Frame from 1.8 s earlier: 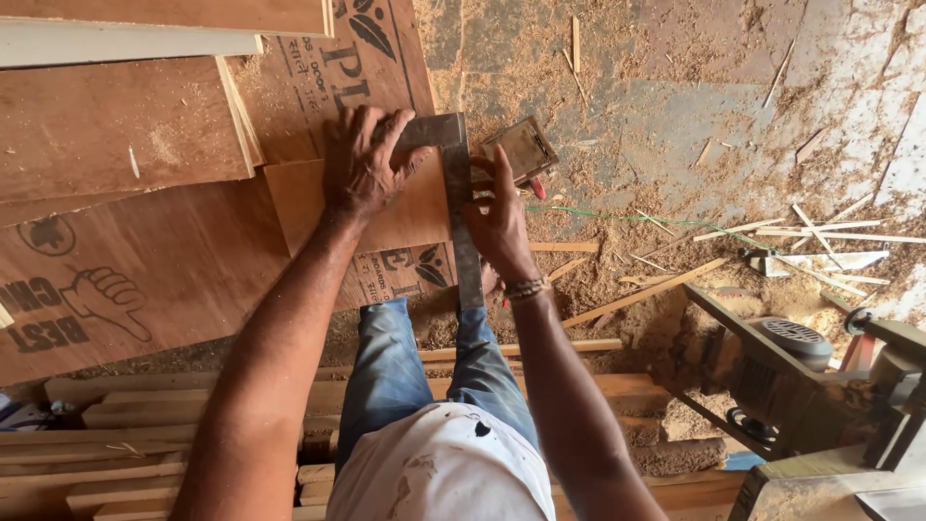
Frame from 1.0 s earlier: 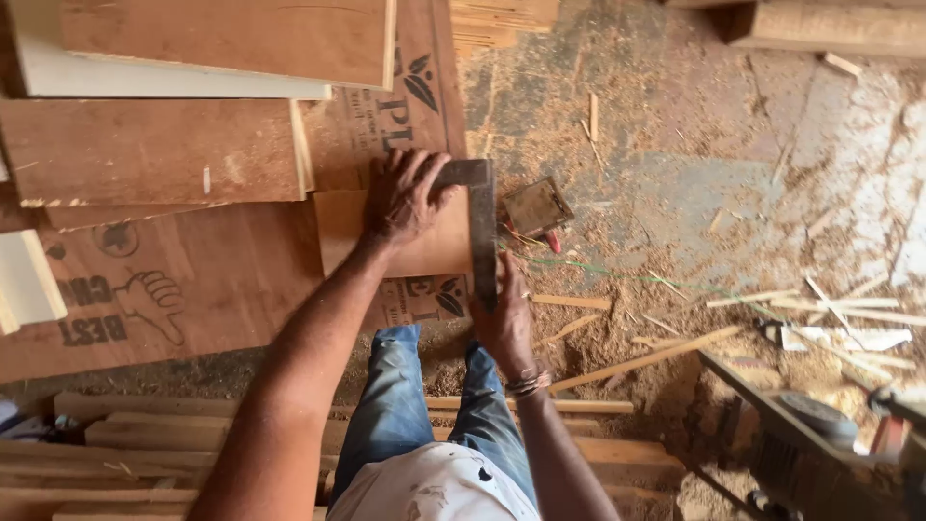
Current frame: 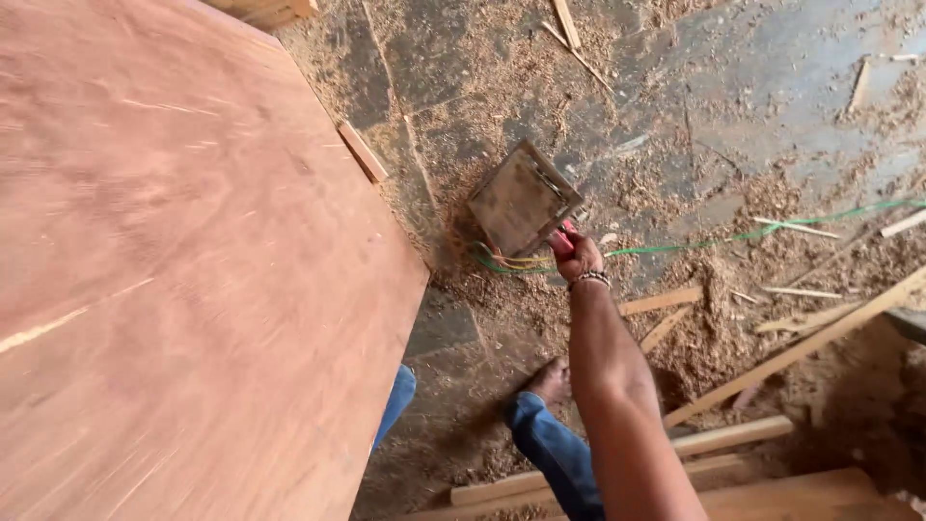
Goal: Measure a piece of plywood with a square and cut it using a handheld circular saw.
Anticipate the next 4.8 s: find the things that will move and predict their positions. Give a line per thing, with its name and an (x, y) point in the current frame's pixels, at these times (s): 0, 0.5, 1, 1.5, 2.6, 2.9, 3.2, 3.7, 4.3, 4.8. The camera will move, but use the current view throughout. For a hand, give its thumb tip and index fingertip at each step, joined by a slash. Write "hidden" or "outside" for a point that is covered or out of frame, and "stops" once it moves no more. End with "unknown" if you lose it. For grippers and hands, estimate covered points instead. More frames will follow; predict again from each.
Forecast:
metal try square: outside outside (185, 468) (162, 476) (235, 386) (243, 363) (255, 347) (207, 391) (165, 438) (145, 465)
red handheld circular saw: (527, 203) (613, 322) outside outside outside outside outside outside outside outside
small plywood piece with one white face: outside outside outside outside (151, 441) (161, 413) (168, 392) (131, 430) (87, 462) (77, 482)
left hand: (159, 335)/(126, 264) outside (51, 433)/outside (14, 454)/outside (105, 339)/(13, 266) (119, 311)/(14, 244) (138, 276)/(7, 233) (76, 328)/outside (17, 388)/outside (1, 411)/outside
right hand: (573, 226)/(562, 222) (691, 352)/(668, 331) outside unknown

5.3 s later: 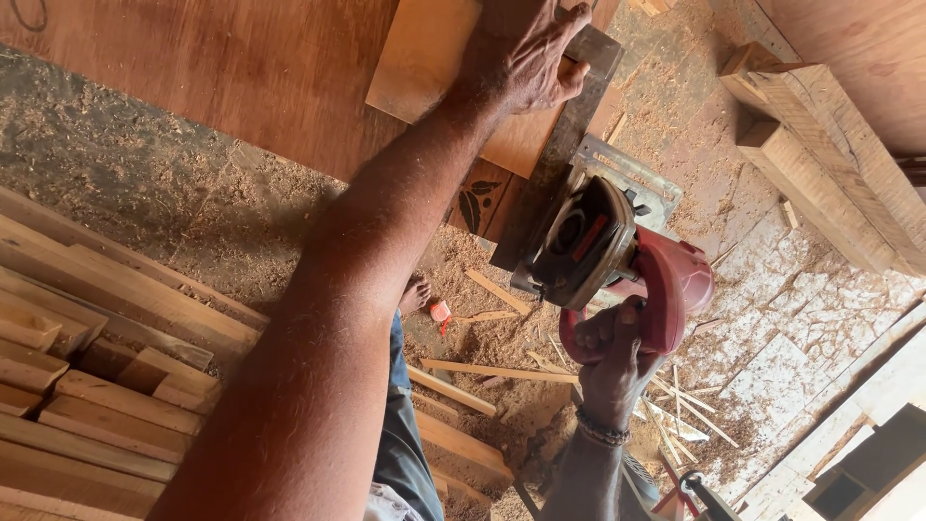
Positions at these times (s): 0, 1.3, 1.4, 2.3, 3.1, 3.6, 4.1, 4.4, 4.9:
red handheld circular saw: (619, 256) (636, 230) (641, 227) (656, 206) (678, 172) (694, 147) (770, 156) (737, 302) (677, 328)
small plywood piece with one white face: (486, 90) (477, 96) (479, 96) (478, 96) (479, 96) (480, 94) (485, 110) (486, 102) (486, 95)
left hand: (576, 66)/outside (574, 85)/(575, 10) (576, 86)/(575, 12) (578, 82)/(579, 14) (579, 82)/(579, 16) (581, 88)/(575, 15) (558, 105)/(568, 23) (566, 86)/(562, 28) (560, 74)/(552, 29)
right hand: (626, 310)/(625, 308) (647, 281)/(642, 282) (651, 278)/(646, 280) (666, 255)/(664, 254) (689, 217)/(683, 223) (703, 187)/(690, 198) (767, 195)/(741, 206) (731, 328)/(717, 322) (674, 356)/(654, 354)

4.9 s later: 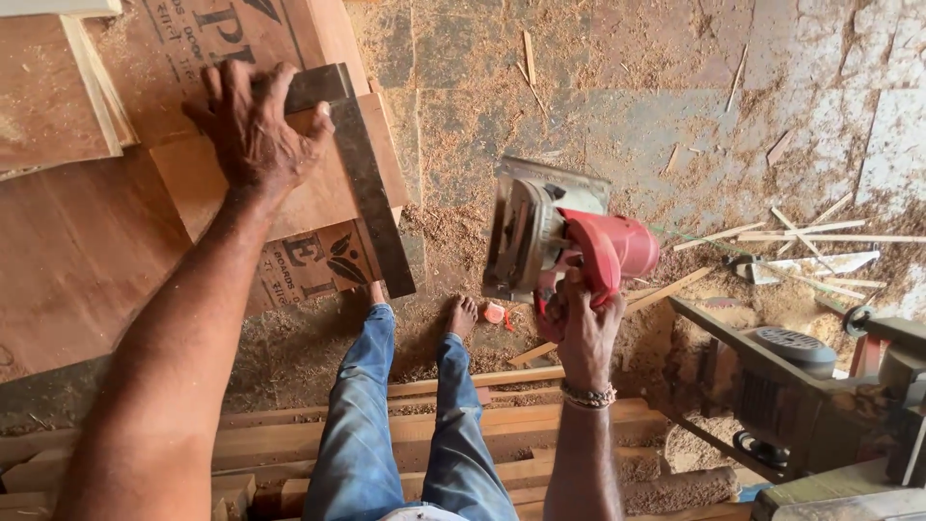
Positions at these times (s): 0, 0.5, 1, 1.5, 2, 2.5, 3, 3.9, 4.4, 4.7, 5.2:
metal try square: (357, 151) (369, 151) (369, 150) (367, 147) (371, 145) (372, 148) (356, 155) hidden hidden (338, 147) (354, 104)
red handheld circular saw: (567, 240) (475, 198) (445, 209) (431, 174) (406, 109) (400, 47) (656, 88) (513, 31) (523, 51) stops
small plywood piece with one white face: (278, 174) (280, 189) (278, 182) (273, 180) (272, 177) (276, 175) (268, 178) hidden hidden (273, 163) (235, 194)
left hand: (317, 111)/(284, 84) (322, 113)/(277, 73) (322, 113)/(276, 66) (319, 110)/(282, 66) (318, 105)/(279, 61) (331, 117)/(282, 65) (321, 108)/(284, 70) unknown
right hand: (575, 271)/(568, 276) (484, 257)/(487, 240) (452, 269)/(462, 257) (445, 228)/(456, 226) (427, 147)/(438, 152) (420, 86)/(423, 111) (672, 93)/(680, 75) (541, 33)/(535, 25) (557, 58)/(560, 60) (416, 122)/(431, 93) (396, 195)/(417, 160)

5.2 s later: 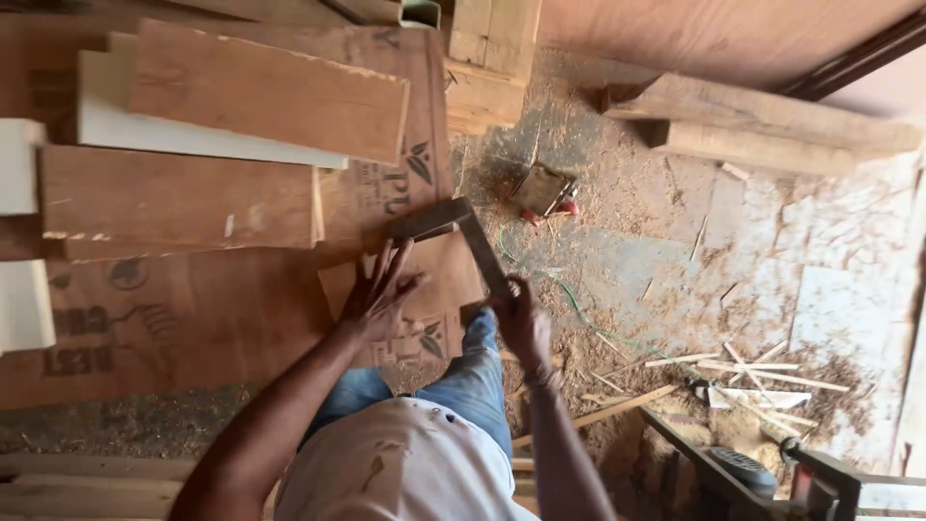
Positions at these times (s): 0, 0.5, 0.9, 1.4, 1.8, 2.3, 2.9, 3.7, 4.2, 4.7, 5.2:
metal try square: (476, 239) (434, 268) (419, 252) (419, 252) (419, 252) (419, 252) (419, 252) (453, 251) (467, 278) (415, 267) (406, 271)
small plywood piece with one white face: (405, 284) (347, 388) (399, 415) (277, 474) outside outside outside (310, 396) (325, 320) stops
left hand: (423, 330)/(427, 267) (389, 419)/(374, 343) (403, 440)/(382, 368) (324, 472)/(316, 371) outside/(154, 487) outside outside (274, 396)/(283, 350) (370, 297)/(365, 251) (375, 266)/(365, 235) (380, 261)/(362, 241)
right hand: (493, 298)/(510, 280) (435, 336)/(445, 306) (451, 346)/(482, 279) (337, 396)/(391, 326) (149, 490)/(138, 476) outside outside (451, 291)/(468, 281) (465, 326)/(474, 325) (433, 308)/(440, 297) (422, 321)/(430, 300)

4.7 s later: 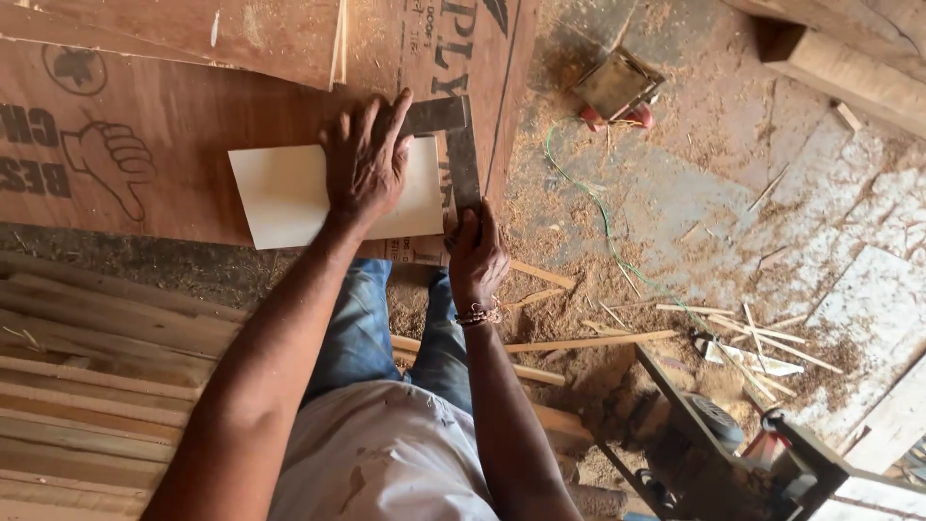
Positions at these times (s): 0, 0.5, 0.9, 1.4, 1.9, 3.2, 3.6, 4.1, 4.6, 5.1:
metal try square: (462, 152) (450, 156) (448, 156) (446, 156) (449, 156) (453, 158) (451, 149) (447, 155) (440, 162) (440, 162)
small plywood piece with one white face: (337, 192) (336, 188) (334, 186) (333, 186) (336, 186) (339, 190) (330, 225) (98, 305) outside outside
left hand: (407, 138)/(401, 90) (415, 133)/(395, 99) (418, 137)/(397, 95) (417, 138)/(394, 95) (416, 139)/(394, 97) (416, 142)/(395, 101) (358, 275)/(352, 185) (184, 334)/(57, 274) outside outside
right hand: (471, 211)/(481, 198) (454, 224)/(469, 200) (457, 223)/(468, 201) (454, 225)/(466, 206) (454, 225)/(465, 208) (437, 250)/(463, 207) (453, 249)/(484, 217) (429, 284)/(438, 263) (27, 261)/(32, 224) outside

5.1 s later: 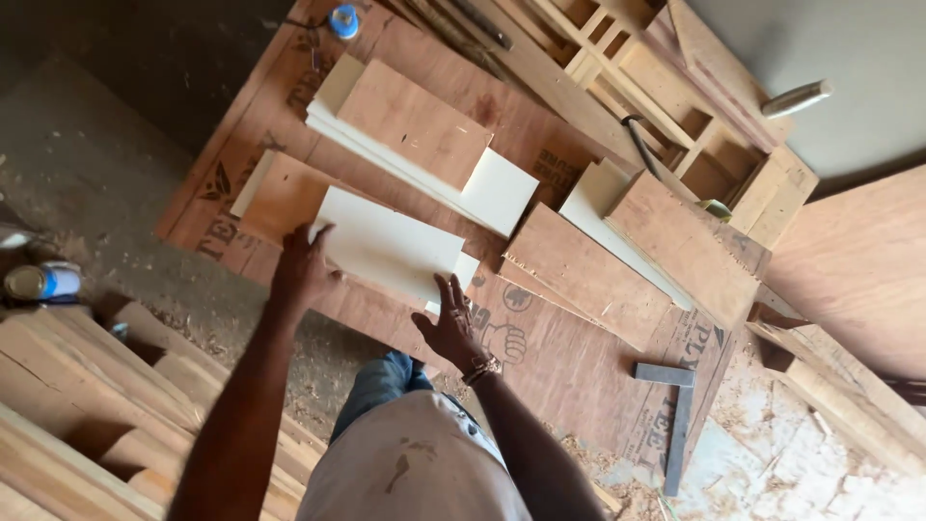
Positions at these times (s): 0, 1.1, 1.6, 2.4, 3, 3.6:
small plywood piece with one white face: (386, 247) (418, 102) (412, 103) (413, 107) (416, 110) (417, 119)
left hand: (341, 277)/(330, 224) (356, 119)/(369, 63) (349, 112)/(363, 69) (348, 118)/(364, 67) (357, 121)/(370, 67) (366, 87)/(362, 71)
right hand: (418, 315)/(441, 274) (432, 180)/(462, 139) (440, 171)/(462, 132) (439, 174)/(464, 139) (439, 172)/(470, 135) (460, 149)/(480, 149)

